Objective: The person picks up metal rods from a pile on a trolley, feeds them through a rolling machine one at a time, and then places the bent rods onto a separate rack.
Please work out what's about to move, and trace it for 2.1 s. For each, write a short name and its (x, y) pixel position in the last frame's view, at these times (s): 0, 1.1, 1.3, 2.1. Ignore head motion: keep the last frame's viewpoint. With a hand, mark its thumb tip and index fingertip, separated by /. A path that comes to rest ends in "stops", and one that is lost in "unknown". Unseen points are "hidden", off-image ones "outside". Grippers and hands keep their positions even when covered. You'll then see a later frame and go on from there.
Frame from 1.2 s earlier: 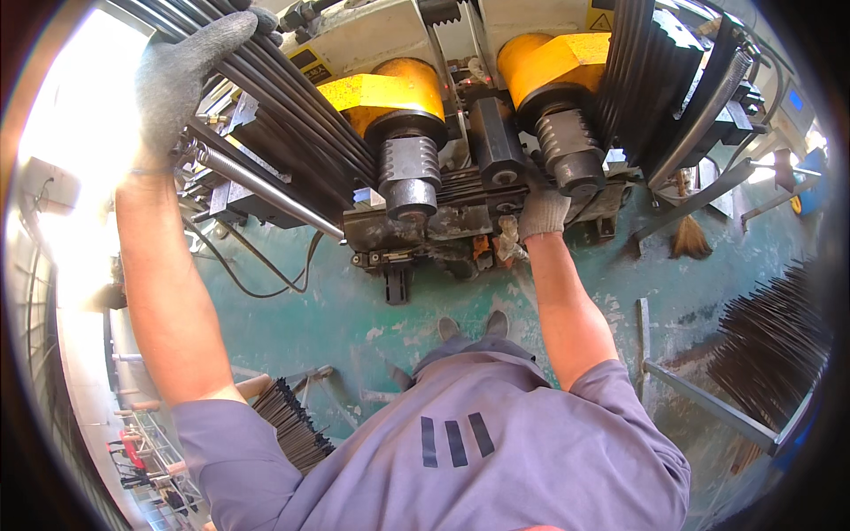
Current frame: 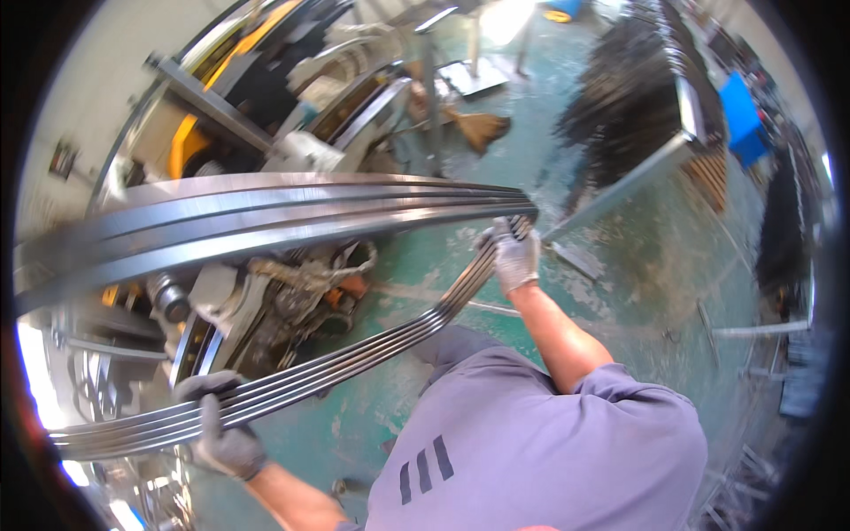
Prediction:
bundle of bent metal rods: (467, 281) (687, 68) (713, 91) hidden
left hand: (213, 399)/(203, 378) (579, 260)/(571, 256) (537, 324)/(527, 320) outside
right hand: (496, 221)/(494, 227) (682, 81)/(680, 72) (626, 152)/(622, 142) (406, 424)/(393, 415)

